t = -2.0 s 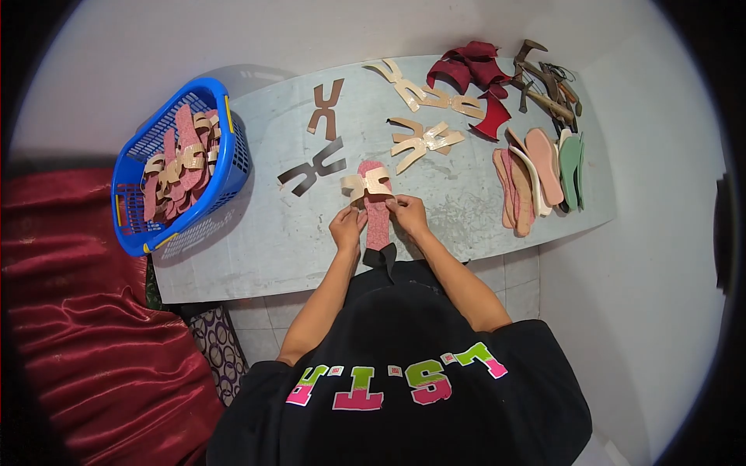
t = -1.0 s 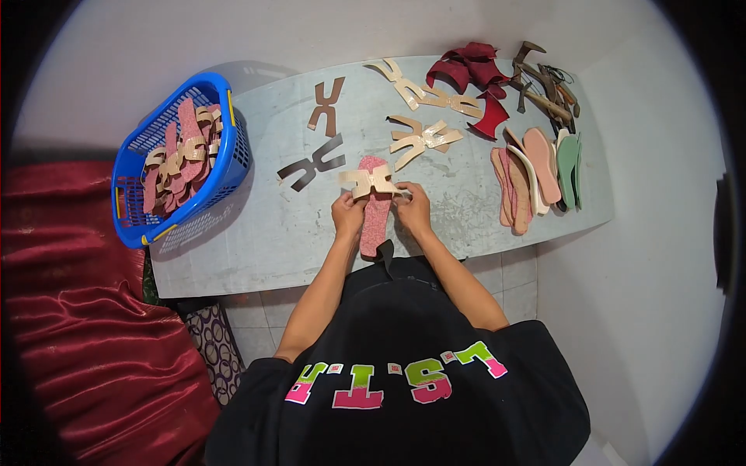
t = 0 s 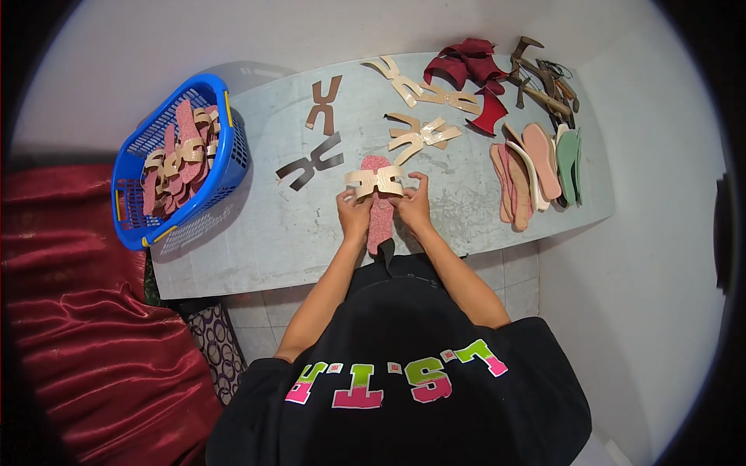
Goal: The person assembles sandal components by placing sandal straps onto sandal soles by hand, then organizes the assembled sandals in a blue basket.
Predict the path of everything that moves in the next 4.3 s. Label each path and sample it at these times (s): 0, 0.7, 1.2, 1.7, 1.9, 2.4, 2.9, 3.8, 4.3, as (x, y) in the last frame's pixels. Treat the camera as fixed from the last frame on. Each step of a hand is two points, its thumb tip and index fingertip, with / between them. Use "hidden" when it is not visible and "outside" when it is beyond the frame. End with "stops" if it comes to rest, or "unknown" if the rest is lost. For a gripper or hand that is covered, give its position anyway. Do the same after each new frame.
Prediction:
pink patterned sandal sole: (380, 209) (385, 211) (382, 210) (385, 217) (383, 213) (384, 217) (372, 206) (219, 209) (180, 162)
cream H-shaped sandal strap: (377, 181) (383, 186) (380, 186) (385, 194) (381, 190) (384, 197) (368, 180) (208, 184) (171, 139)
left hand: (372, 194)/(356, 189) (379, 200)/(375, 182) (374, 187)/(370, 183) (380, 196)/(374, 197) (376, 191)/(371, 189) (379, 198)/(377, 192) (358, 185)/(343, 172) (169, 214)/(162, 194) (142, 160)/(138, 154)
right hand: (392, 202)/(407, 179) (394, 194)/(391, 181) (392, 196)/(392, 184) (393, 195)/(392, 190) (393, 193)/(393, 188) (393, 204)/(394, 191) (378, 187)/(385, 171) (184, 194)/(190, 174) (148, 145)/(156, 130)

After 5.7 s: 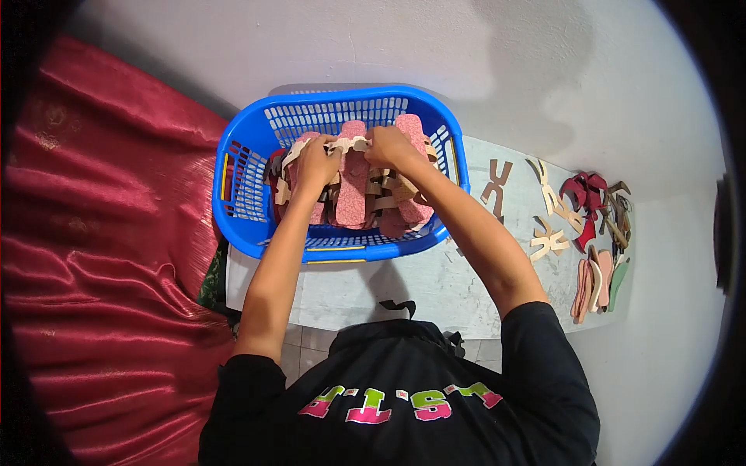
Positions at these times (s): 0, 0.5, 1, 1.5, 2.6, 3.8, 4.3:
pink patterned sandal sole with tan underside: (585, 291) (585, 291) (585, 291) (585, 291) (588, 294) (512, 282) (515, 278)
left hand: (339, 150)/(333, 142) (368, 202)/(367, 188) (474, 297)/(482, 283) (511, 311)/(509, 294) (585, 292)/(580, 287) (511, 306)/(509, 291) (514, 299)/(509, 287)
right hand: (372, 151)/(371, 142) (405, 194)/(402, 176) (502, 291)/(506, 279) (529, 313)/(528, 296) (581, 315)/(587, 306) (514, 313)/(519, 298) (528, 307)/(528, 294)

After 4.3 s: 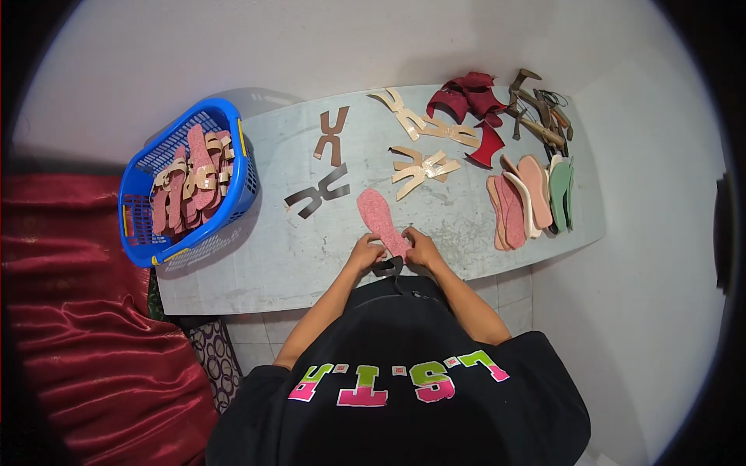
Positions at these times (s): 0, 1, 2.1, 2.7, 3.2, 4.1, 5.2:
pink patterned sandal sole with tan underside: (382, 224) (386, 224) (382, 217) (382, 217) (382, 217) (382, 217) (391, 200)
cream H-shaped sandal strap: (424, 170) (424, 170) (405, 218) (398, 255) (384, 226) (384, 236) (393, 232)
left hand: (384, 247)/(380, 236) (373, 252)/(364, 242) (375, 246)/(375, 246) (363, 260)/(367, 250) (387, 237)/(382, 217) (370, 240)/(357, 229) (376, 226)/(383, 218)
right hand: (407, 253)/(405, 237) (409, 200)/(409, 184) (429, 214)/(439, 212) (429, 237)/(432, 229) (390, 225)/(389, 211) (404, 236)/(399, 226) (410, 227)/(406, 217)

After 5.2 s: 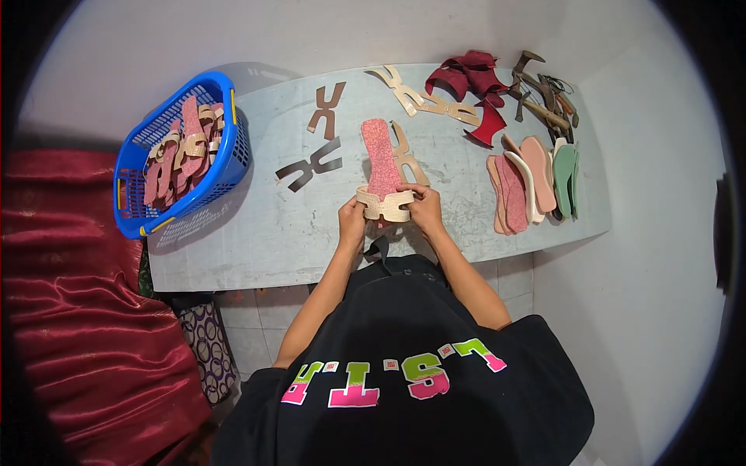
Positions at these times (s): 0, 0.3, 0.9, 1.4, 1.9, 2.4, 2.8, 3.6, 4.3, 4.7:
cream H-shaped sandal strap: (384, 205) (380, 205) (385, 207) (384, 208) (384, 209) (387, 202) (390, 200) (395, 194) (383, 203) (381, 202)
left hand: (365, 197)/(373, 189) (364, 197)/(367, 190) (368, 203)/(371, 190) (369, 207)/(373, 191) (370, 209)/(373, 192) (372, 202)/(375, 191) (374, 201)/(382, 191) (378, 211)/(377, 192) (379, 203)/(371, 195) (377, 204)/(370, 193)
right hand: (401, 199)/(398, 188) (408, 193)/(403, 182) (402, 197)/(398, 182) (399, 193)/(397, 181) (399, 196)/(394, 185) (403, 191)/(402, 173) (410, 194)/(417, 183) (411, 196)/(420, 184) (404, 201)/(407, 188) (412, 212)/(409, 187)

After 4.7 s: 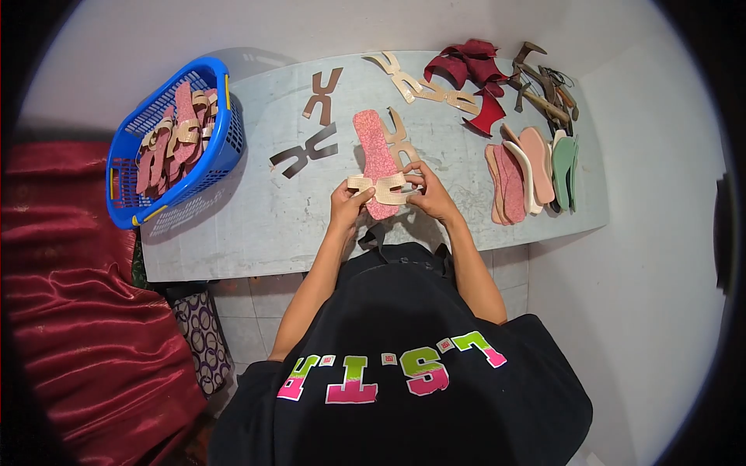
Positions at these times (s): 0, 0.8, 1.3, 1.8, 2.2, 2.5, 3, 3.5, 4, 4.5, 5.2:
pink patterned sandal sole with tan underside: (377, 163) (370, 159) (376, 157) (387, 165) (386, 166) (382, 163) (343, 183) (265, 180) (144, 174) (130, 142) (152, 141)
cream H-shaped sandal strap: (378, 189) (373, 187) (380, 186) (387, 192) (386, 193) (385, 193) (355, 215) (277, 212) (153, 199) (135, 160) (155, 155)
left hand: (373, 191)/(366, 180) (371, 189)/(364, 178) (377, 187)/(372, 181) (383, 193)/(378, 188) (383, 194)/(376, 192) (383, 194)/(378, 190) (339, 226)/(342, 208) (260, 226)/(256, 201) (143, 213)/(142, 193) (128, 171)/(124, 157) (154, 161)/(154, 155)
right hand: (409, 200)/(406, 174) (394, 201)/(398, 173) (395, 196)/(406, 163) (398, 188)/(403, 176) (397, 187)/(397, 179) (397, 189)/(399, 181) (366, 207)/(366, 188) (290, 206)/(302, 181) (161, 206)/(166, 175) (146, 160)/(148, 138) (161, 159)/(163, 135)

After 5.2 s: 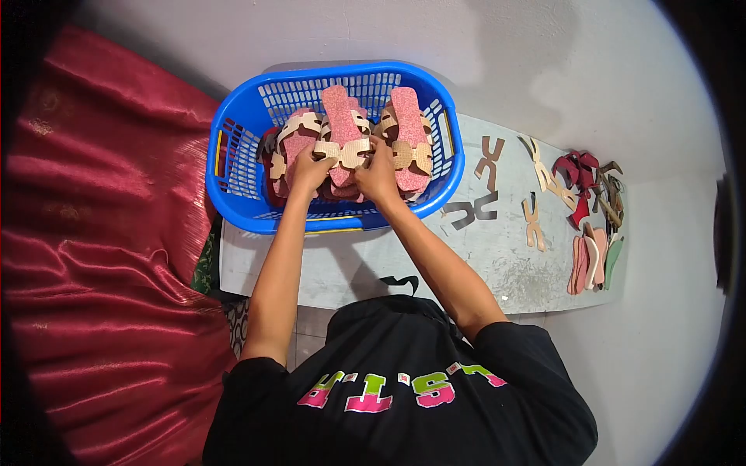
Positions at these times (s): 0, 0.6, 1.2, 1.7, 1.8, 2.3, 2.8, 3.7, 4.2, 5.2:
pink patterned sandal sole with tan underside: (343, 133) (346, 133) (349, 131) (346, 131) (348, 127) (343, 126) (345, 131) (344, 132) (345, 134) (329, 148)
cream H-shaped sandal strap: (343, 153) (342, 156) (346, 150) (346, 149) (348, 150) (345, 150) (345, 154) (343, 155) (343, 161) (338, 187)
left hand: (336, 160)/(330, 149) (334, 160)/(331, 144) (338, 155)/(332, 140) (340, 156)/(338, 146) (342, 156)/(342, 147) (339, 158)/(332, 148) (338, 161)/(320, 144) (326, 160)/(310, 141) (320, 158)/(307, 141) (326, 164)/(312, 146)
right hand: (361, 165)/(373, 137) (361, 168)/(371, 140) (362, 165)/(373, 137) (361, 167)/(367, 138) (361, 167)/(365, 138) (360, 163)/(371, 137) (356, 167)/(373, 138) (352, 171)/(367, 137) (352, 175)/(366, 138) (352, 179)/(357, 147)

